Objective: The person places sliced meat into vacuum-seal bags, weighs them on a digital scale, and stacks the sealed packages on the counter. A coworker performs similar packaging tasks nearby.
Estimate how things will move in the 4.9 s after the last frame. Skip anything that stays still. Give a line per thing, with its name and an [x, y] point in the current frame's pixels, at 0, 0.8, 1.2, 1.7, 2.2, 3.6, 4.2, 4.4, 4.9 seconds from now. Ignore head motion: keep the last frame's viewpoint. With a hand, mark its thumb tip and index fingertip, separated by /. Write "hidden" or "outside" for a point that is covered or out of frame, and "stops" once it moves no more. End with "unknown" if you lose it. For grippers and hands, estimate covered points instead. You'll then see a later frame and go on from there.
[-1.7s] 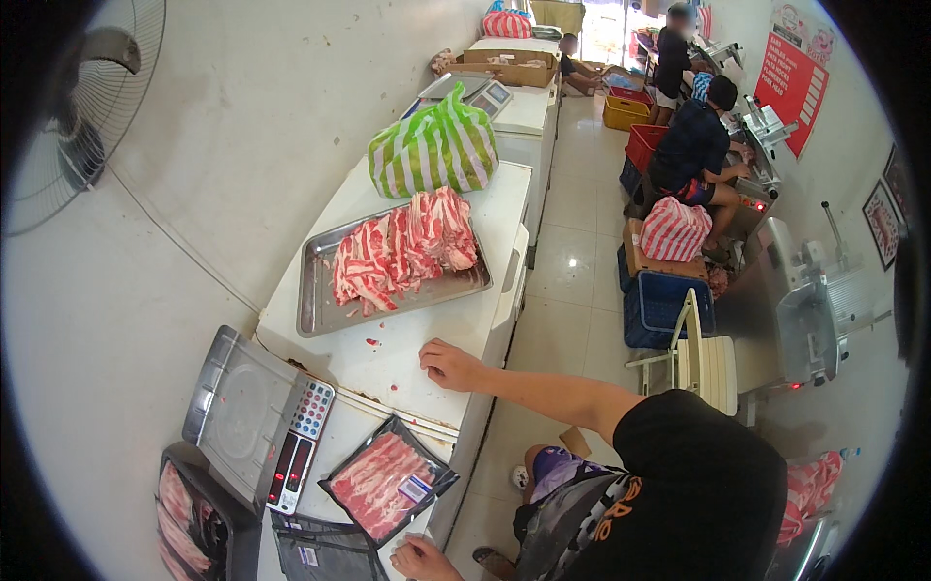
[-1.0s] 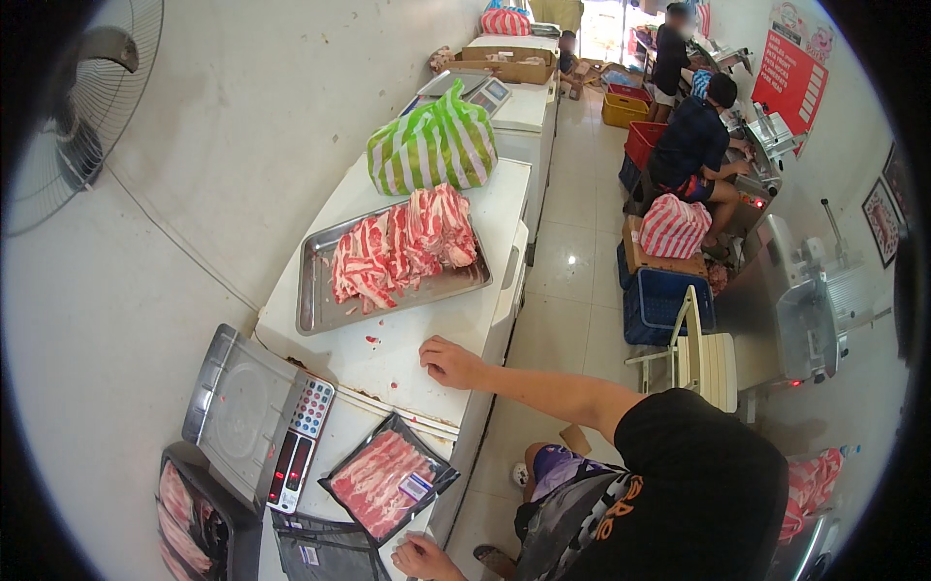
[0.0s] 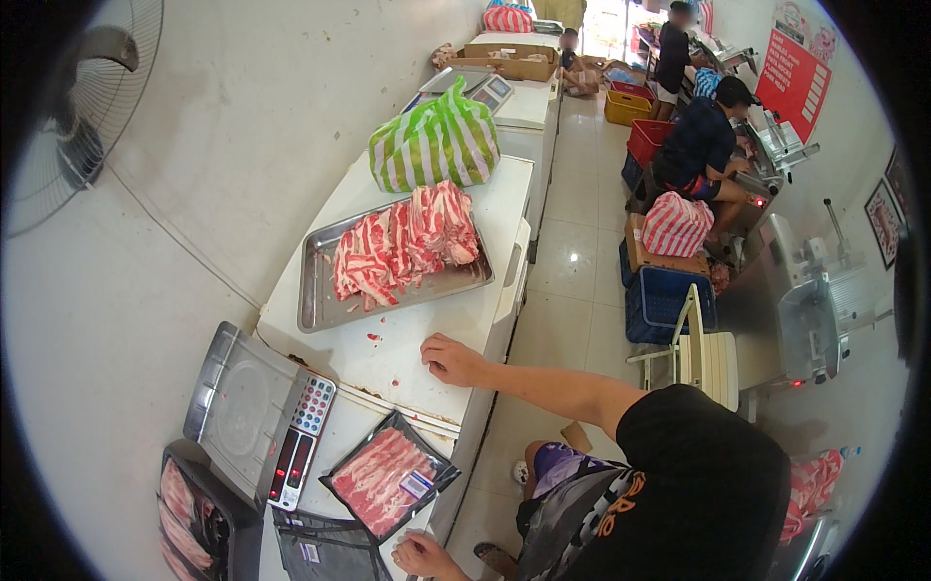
left hand: [406, 535]/[419, 545] [403, 535]/[415, 545] [402, 537]/[414, 545] [427, 544]/[436, 553] [428, 519]/[425, 523] [413, 527]/[413, 532] [407, 538]/[413, 545] [428, 530]/[433, 535] [415, 509]/[416, 515]
right hand: [433, 367]/[429, 364] [432, 367]/[429, 364] [431, 367]/[427, 365] [428, 378]/[423, 375] [450, 344]/[441, 331] [431, 360]/[427, 358] [417, 371]/[415, 370] [437, 354]/[433, 351] [446, 330]/[439, 329]

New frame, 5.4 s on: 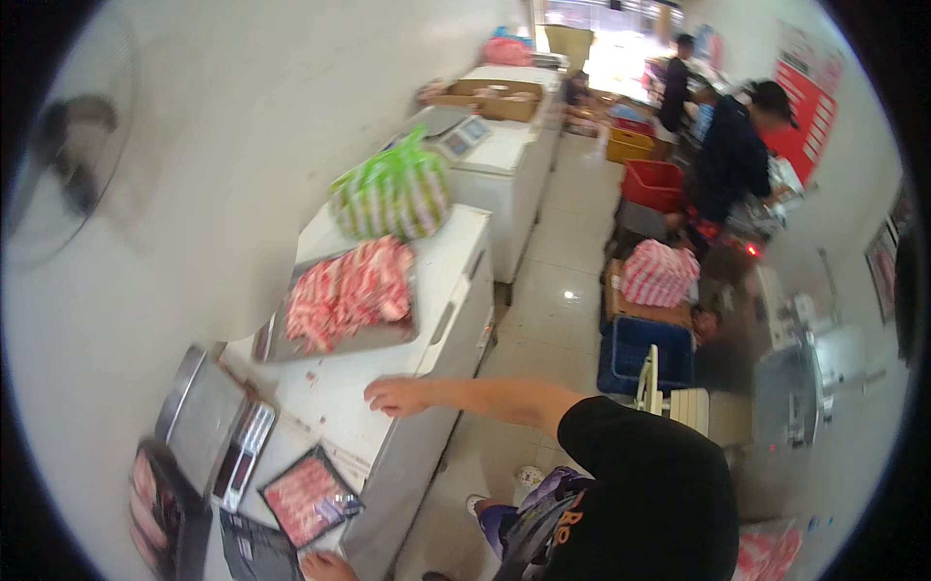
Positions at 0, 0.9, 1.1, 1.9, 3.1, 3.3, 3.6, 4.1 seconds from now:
right hand: [389, 412]/[377, 409] [448, 307]/[460, 286] [450, 312]/[461, 287] [450, 317]/[460, 287] [451, 317]/[460, 288] [450, 316]/[461, 286] [453, 319]/[462, 287] [451, 310]/[462, 281]

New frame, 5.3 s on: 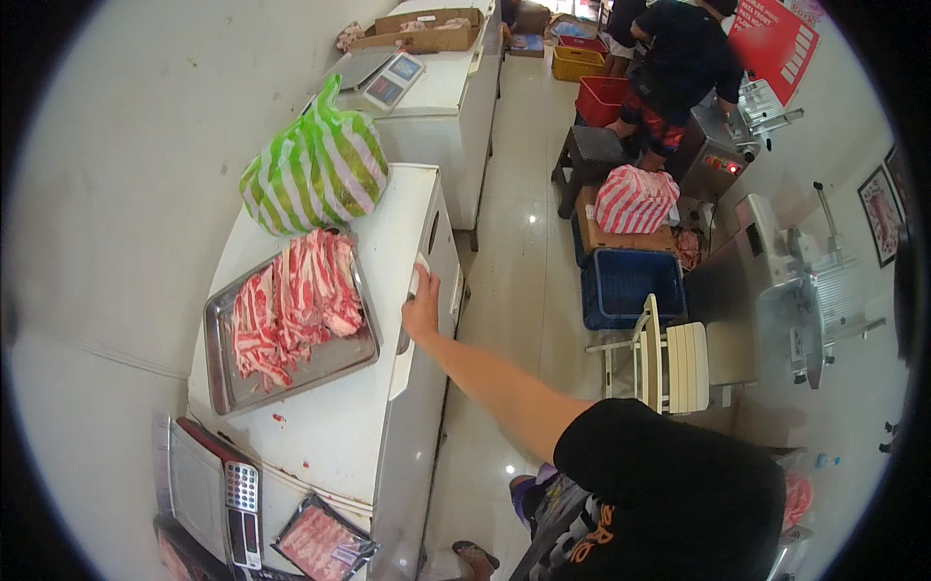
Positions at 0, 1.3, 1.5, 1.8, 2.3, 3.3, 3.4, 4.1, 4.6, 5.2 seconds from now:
left hand: outside outside outside outside outside [357, 578]/[355, 579] outside [370, 574]/[373, 579] [383, 537]/[407, 525] [354, 556]/[371, 553]
right hand: [414, 299]/[417, 262] [412, 302]/[415, 265] [412, 302]/[415, 266] [411, 304]/[415, 266] [410, 306]/[412, 268] [432, 270]/[434, 246] [428, 273]/[431, 248] [367, 448]/[351, 435] [323, 477]/[332, 461] [299, 513]/[311, 508]

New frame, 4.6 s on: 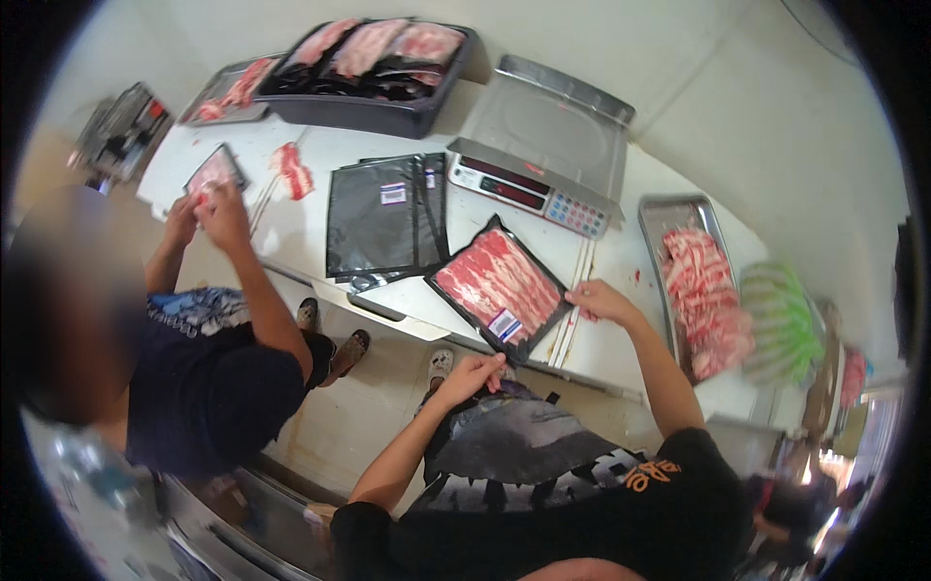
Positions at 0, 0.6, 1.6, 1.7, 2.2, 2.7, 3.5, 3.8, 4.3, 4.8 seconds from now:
black vacuum bag filled with sliced meat: [499, 288] [496, 285] [419, 40] stops
empty black vacuum bag with label: [374, 218] [374, 218] [374, 218] [374, 218] [374, 218] [374, 218] [374, 218] [374, 218] [399, 212] [535, 318]
left hand: [500, 355]/[503, 377] [494, 330]/[495, 350] [374, 56]/[369, 65] [370, 63]/[368, 73] [360, 99]/[362, 121] [393, 238]/[390, 228] [434, 309]/[437, 301] [411, 271]/[414, 262] [366, 241]/[352, 219] [492, 334]/[513, 329]
right hand: [564, 299]/[574, 308] [552, 279]/[555, 293] [447, 64]/[449, 77] [449, 77]/[451, 92] [559, 302]/[555, 307] [808, 478]/[810, 504] [614, 393]/[618, 377] [569, 369]/[567, 349] [566, 347]/[570, 332] [587, 344]/[601, 324]

